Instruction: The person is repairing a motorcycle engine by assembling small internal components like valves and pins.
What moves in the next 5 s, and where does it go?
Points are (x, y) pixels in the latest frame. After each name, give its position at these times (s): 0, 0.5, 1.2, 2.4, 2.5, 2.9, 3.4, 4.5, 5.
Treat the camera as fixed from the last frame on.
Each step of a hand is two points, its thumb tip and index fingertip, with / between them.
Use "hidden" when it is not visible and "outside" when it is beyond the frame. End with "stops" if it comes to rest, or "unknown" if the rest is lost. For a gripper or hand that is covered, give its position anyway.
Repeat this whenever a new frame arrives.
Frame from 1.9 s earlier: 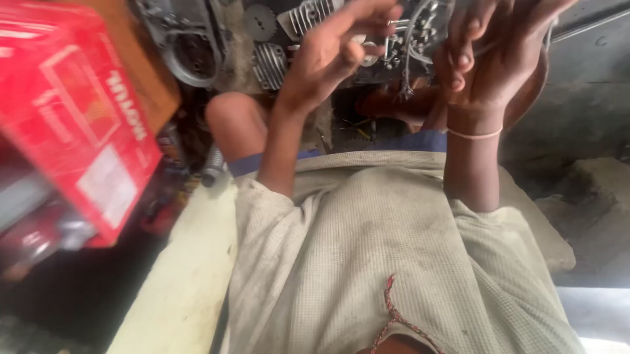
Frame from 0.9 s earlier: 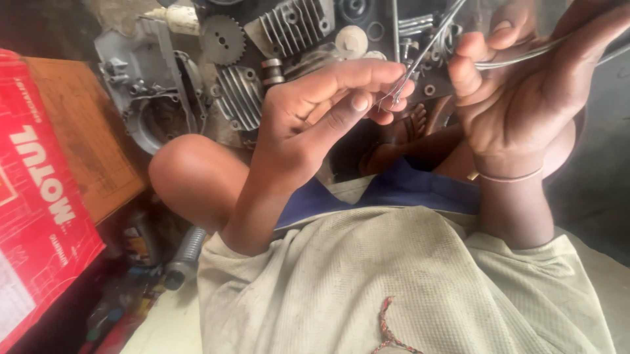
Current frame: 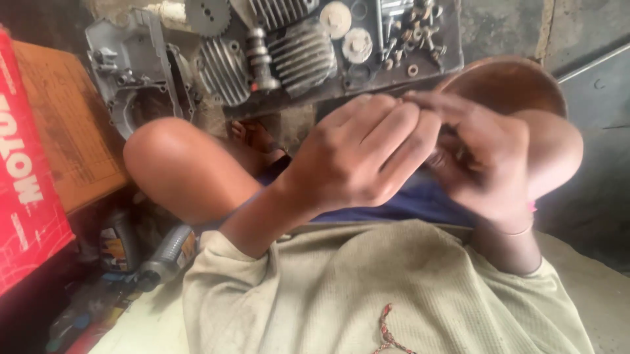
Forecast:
thin steel cable with frayed end: (407, 85) (407, 124) hidden (440, 200) (445, 198) (438, 193) (475, 181) (442, 245) (439, 233)
left hand: (423, 127)/(426, 119) (419, 83)/(384, 90) (409, 126)/(392, 163) (433, 172)/(429, 165) (432, 178)/(425, 170) (402, 110)/(402, 105) unknown
right hand: (417, 135)/(423, 101) (411, 100)/(397, 77) (422, 161)/(416, 149) (451, 173)/(452, 168) (452, 177)/(453, 179) (448, 165)/(446, 161) (516, 133)/(525, 124) (468, 243)/(467, 221) (472, 232)/(455, 219)

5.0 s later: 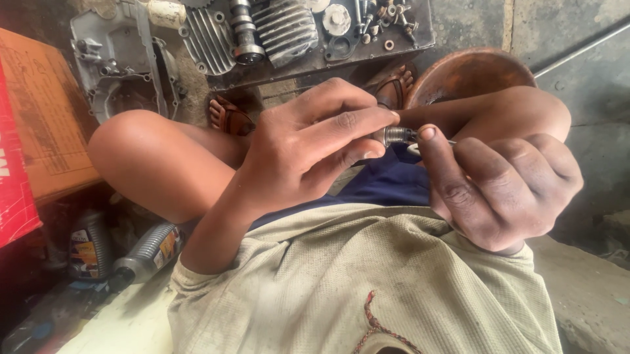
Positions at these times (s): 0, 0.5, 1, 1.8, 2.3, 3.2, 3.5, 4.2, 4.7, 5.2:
thin steel cable with frayed end: (415, 149) (393, 188) (391, 181) (388, 171) (389, 146) (394, 181) (401, 187) (388, 163) (405, 186) (384, 167)
spark plug: (388, 136) (392, 116) (370, 121) (360, 106) (363, 110) (358, 114) (356, 124) (364, 112) (354, 102) (360, 111)
left hand: (387, 151)/(394, 116) (381, 121)/(388, 103) (361, 114)/(373, 106) (372, 110)/(365, 104) (355, 105)/(360, 108) (367, 121)/(359, 126) (358, 124)/(348, 140) (357, 110)/(364, 103) (347, 103)/(361, 95) (346, 107)/(361, 100)
right hand: (446, 147)/(429, 129) (426, 127)/(421, 111) (418, 125)/(405, 105) (414, 117)/(407, 101) (398, 127)/(392, 99) (387, 117)/(387, 104) (385, 120)/(387, 109) (398, 129)/(392, 97) (412, 144)/(401, 118) (415, 133)/(408, 100)

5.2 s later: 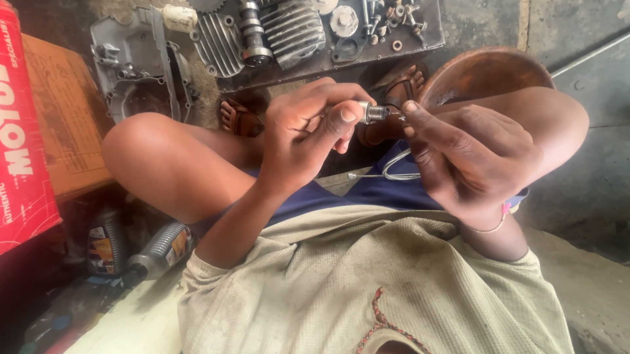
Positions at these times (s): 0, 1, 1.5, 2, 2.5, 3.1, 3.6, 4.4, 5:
thin steel cable with frayed end: (390, 169) (414, 166) (359, 187) (367, 183) (382, 128) (381, 144) (389, 97) (382, 156) (409, 132)
spark plug: (366, 113) (378, 183) (357, 123) (357, 122) (345, 107) (344, 117) (327, 68) (351, 117) (370, 118)
left hand: (352, 110)/(368, 103) (358, 188)/(378, 191) (332, 128)/(362, 116) (331, 131)/(356, 112) (315, 116)/(345, 94) (339, 134)/(347, 107) (338, 79)/(349, 63) (341, 119)/(363, 108) (353, 113)/(376, 122)
right hand: (422, 135)/(414, 102) (444, 140)/(443, 127) (397, 155)/(408, 130) (381, 143)/(393, 133) (398, 144)/(397, 117) (421, 108)/(424, 108) (439, 49)/(439, 37) (406, 118)/(408, 105) (415, 134)/(420, 114)

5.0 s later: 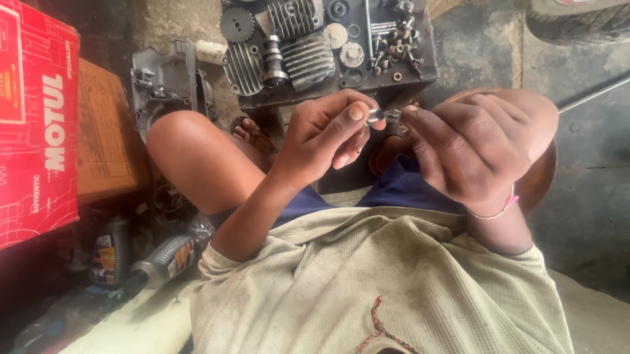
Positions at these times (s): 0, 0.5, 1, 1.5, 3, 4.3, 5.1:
thin steel cable with frayed end: (404, 120) (401, 117) (417, 169) (436, 188) (445, 207) (420, 194) (439, 202)
spark plug: (372, 116) (374, 117) (379, 121) (385, 128) (386, 134) (379, 114) (384, 116)
left hand: (358, 109)/(377, 122) (363, 107)/(376, 127) (378, 119)/(381, 112) (388, 133)/(383, 109) (393, 144)/(393, 115) (382, 117)/(378, 113) (384, 115)/(382, 99)
right hand: (409, 121)/(413, 105) (409, 115)/(405, 112) (419, 134)/(424, 111) (428, 130)/(427, 108) (419, 149)/(415, 130) (399, 137)/(402, 120) (406, 133)/(405, 129)

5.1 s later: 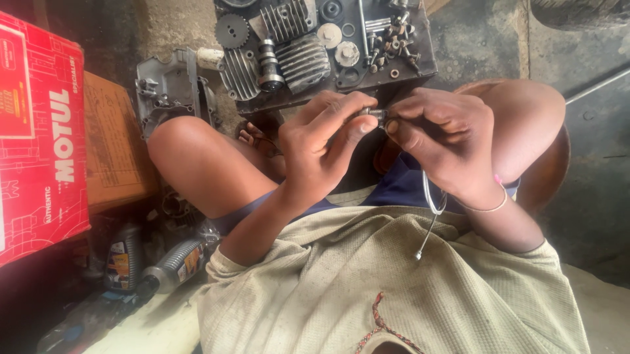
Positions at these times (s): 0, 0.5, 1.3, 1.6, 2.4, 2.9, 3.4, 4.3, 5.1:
thin steel cable with frayed end: (429, 199) (382, 169) (409, 200) (406, 200) (411, 193) (442, 204) (421, 200) (398, 190) (397, 195)
spark plug: (368, 114) (344, 102) (355, 121) (357, 123) (360, 129) (362, 135) (364, 131) (361, 116) (359, 123)
left hand: (368, 113)/(366, 96) (326, 95)/(349, 93) (346, 116)/(365, 113) (347, 116)/(366, 116) (354, 124)/(364, 119) (367, 142)/(367, 119) (368, 135)/(365, 114) (364, 120)/(361, 107) (354, 116)/(358, 109)
right hand: (393, 130)/(393, 126) (395, 118)/(399, 112) (401, 135)/(397, 112) (405, 140)/(396, 113) (400, 144)/(390, 117) (412, 140)/(398, 123) (402, 130)/(401, 119) (387, 125)/(389, 113) (388, 119)/(394, 115)

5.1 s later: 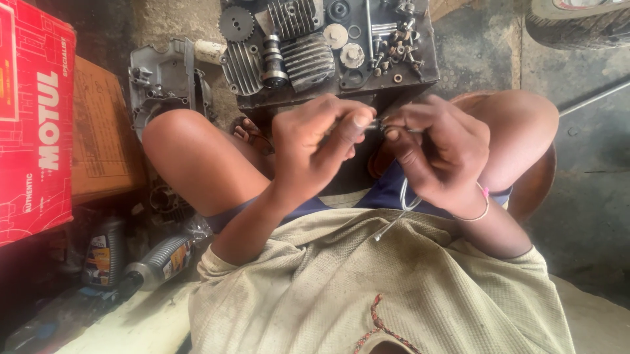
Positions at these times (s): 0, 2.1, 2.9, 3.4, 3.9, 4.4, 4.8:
thin steel cable with frayed end: (405, 199) (432, 127) (438, 125) (428, 156) (411, 152) (409, 152) (415, 179)
spark plug: (370, 125) hidden hidden hidden (396, 94) (393, 95) (409, 95)
left hand: (366, 118)/(369, 110) (490, 63)/(487, 46) (459, 78)/(456, 61) (452, 86)/(452, 64) (404, 100)/(407, 87) (398, 95)/(397, 93) (410, 100)/(400, 93)
right hand: (399, 123)/(406, 119) (582, 74)/(521, 87) (547, 69)/(519, 77) (463, 80)/(463, 75) (427, 109)/(435, 98) (424, 111)/(430, 99) (428, 101)/(433, 107)

